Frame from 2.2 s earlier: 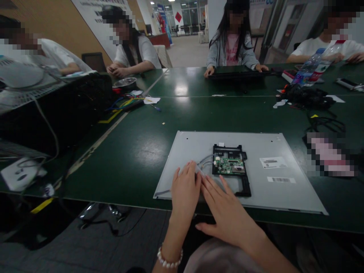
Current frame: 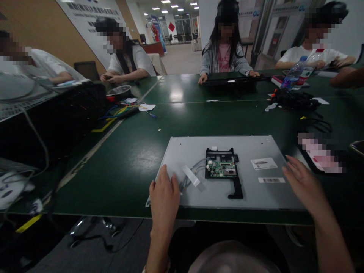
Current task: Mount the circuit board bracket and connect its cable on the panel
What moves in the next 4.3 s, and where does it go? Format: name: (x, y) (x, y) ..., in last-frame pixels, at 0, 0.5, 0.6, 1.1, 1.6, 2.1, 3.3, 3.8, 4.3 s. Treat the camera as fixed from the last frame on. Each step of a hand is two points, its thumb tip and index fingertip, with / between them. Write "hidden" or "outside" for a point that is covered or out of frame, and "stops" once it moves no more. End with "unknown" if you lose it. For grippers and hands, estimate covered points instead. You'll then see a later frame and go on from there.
silver display panel: (224, 171) (217, 170) (215, 170) (207, 171) (203, 170) (199, 168) (201, 165) stops
black bracket with green circuit board and cable: (221, 166) (221, 166) (221, 166) (208, 165) (202, 164) (194, 161) (187, 161) stops
long white tape strip: (191, 175) (191, 175) (191, 175) (191, 175) (191, 175) (191, 175) (165, 173) (144, 167) (116, 153)
left hand: (174, 177)/(169, 165) (180, 178)/(174, 163) (189, 182)/(187, 165) (203, 187)/(203, 170) (207, 187)/(206, 170) (214, 186)/(212, 170) (167, 175)/(162, 163) (138, 167)/(137, 164) (120, 149)/(122, 162)
right hand: (284, 169)/(286, 157) (274, 172)/(274, 159) (272, 173)/(272, 160) (259, 181)/(256, 168) (244, 197)/(240, 175) (232, 194)/(230, 173) unknown

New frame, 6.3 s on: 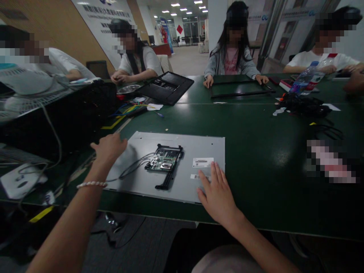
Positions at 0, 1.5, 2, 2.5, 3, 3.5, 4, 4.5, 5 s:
silver display panel: (172, 166) (172, 166) (171, 166) (172, 166) (174, 167) (175, 167) (178, 168) (180, 169) (182, 171)
black bracket with green circuit board and cable: (165, 161) hidden (152, 158) stops
right hand: (198, 190)/(200, 172) (198, 189)/(199, 171) (217, 178)/(219, 159) (237, 167)/(232, 153) (254, 162)/(242, 153) (258, 162)/(243, 154) (262, 165)/(248, 155) (265, 168)/(252, 157) (268, 169)/(256, 157)

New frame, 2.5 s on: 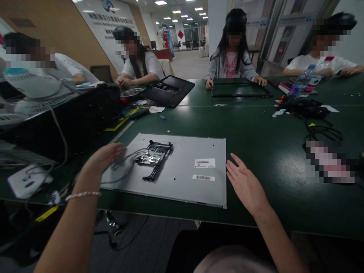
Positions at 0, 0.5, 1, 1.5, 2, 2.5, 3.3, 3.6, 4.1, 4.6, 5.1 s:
silver display panel: (173, 167) (176, 167) (178, 168) (182, 169) (186, 169) (190, 171) (196, 174) (197, 174) (198, 174) stops
left hand: (120, 145)/(123, 147) (119, 146)/(124, 146) (120, 146)/(124, 145) (123, 147)/(127, 145) (125, 148)/(130, 146) (128, 147)/(133, 146) (136, 152)/(140, 148) stops
right hand: (238, 167)/(232, 154) (255, 162)/(242, 154) (258, 163)/(244, 155) (262, 166)/(248, 156) (265, 168)/(253, 158) (268, 170)/(257, 158) (262, 175)/(269, 162) (246, 163)/(256, 150) (240, 161)/(247, 148) (245, 169)/(254, 157) (246, 170)/(256, 157)

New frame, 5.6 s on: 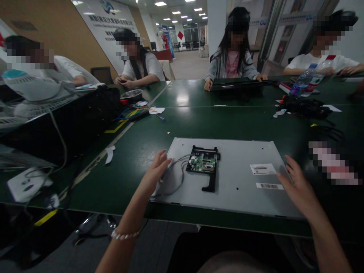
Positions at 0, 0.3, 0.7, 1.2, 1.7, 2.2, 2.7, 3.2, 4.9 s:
silver display panel: (228, 176) (230, 176) (231, 176) (236, 177) stops
black bracket with green circuit board and cable: (203, 162) (203, 162) (203, 162) (203, 162) (215, 159) (230, 166) (240, 172) (242, 174) (232, 166)
long white tape strip: (109, 156) (109, 156) (109, 156) (109, 156) (109, 156) (109, 156) (109, 156) (109, 156) (117, 150)
left hand: (170, 158)/(167, 151) (175, 162)/(170, 152) (180, 164)/(175, 151) (201, 170)/(198, 151) (207, 173)/(207, 154) (218, 176)/(217, 156) (232, 182)/(227, 161) (232, 184)/(228, 163) (124, 158)/(119, 156)
right hand: (278, 173)/(286, 157) (272, 174)/(281, 158) (268, 175)/(275, 159) (273, 174)/(277, 160) (277, 174)/(280, 159) (238, 187)/(241, 160) (244, 188)/(242, 166) (247, 189)/(246, 169) (242, 181)/(238, 167)

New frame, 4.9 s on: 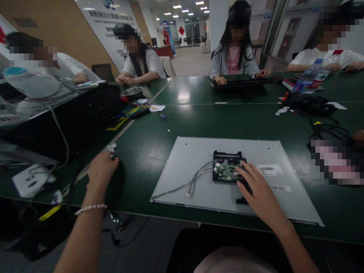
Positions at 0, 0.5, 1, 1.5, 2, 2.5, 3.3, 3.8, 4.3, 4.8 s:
black bracket with green circuit board and cable: (229, 170) (230, 170) (232, 168) (229, 169) (236, 172) (238, 171) (237, 172) (232, 173) (231, 174) (229, 175)
long white tape strip: (111, 149) (113, 151) (115, 153) (117, 156) (117, 156) (117, 156) (117, 156) (117, 156) (113, 160) (128, 159)
small white tape piece: (113, 146) hidden hidden hidden hidden hidden hidden (233, 156) stops
left hand: (120, 158)/(115, 155) (123, 146)/(121, 152) unknown
right hand: (240, 184)/(236, 169) (243, 184)/(238, 170) (245, 182)/(239, 167) (241, 184)/(236, 170) (251, 187)/(245, 173) (253, 185)/(247, 171) (253, 186)/(247, 172) (245, 190)/(240, 175) (243, 191)/(238, 175) (242, 194)/(237, 178)

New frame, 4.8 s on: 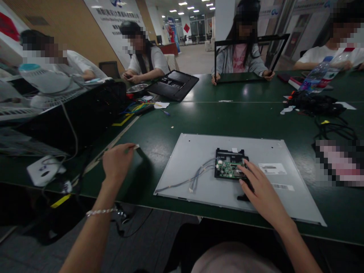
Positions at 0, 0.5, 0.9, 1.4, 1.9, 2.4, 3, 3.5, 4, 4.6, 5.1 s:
long white tape strip: (136, 146) (192, 169) (197, 171) (199, 176) (198, 175) (198, 172) (202, 177) (203, 178) (202, 172) stops
left hand: (134, 148)/(136, 146) (194, 183)/(201, 179) (203, 190)/(208, 184) (192, 183)/(196, 178) (189, 181)/(194, 175) (198, 181)/(200, 173) (204, 184)/(203, 172) (205, 186)/(202, 171) (182, 168)/(173, 155) (176, 159)/(171, 149) (184, 160)/(178, 151)
right hand: (243, 182)/(238, 167) (245, 185)/(241, 169) (233, 193)/(226, 176) (210, 195)/(199, 186) (205, 191)/(200, 190) (202, 199)/(199, 188) (205, 229)/(206, 195) (234, 216)/(226, 194) (291, 182)/(287, 169) (284, 173)/(282, 161) (283, 173)/(283, 161)

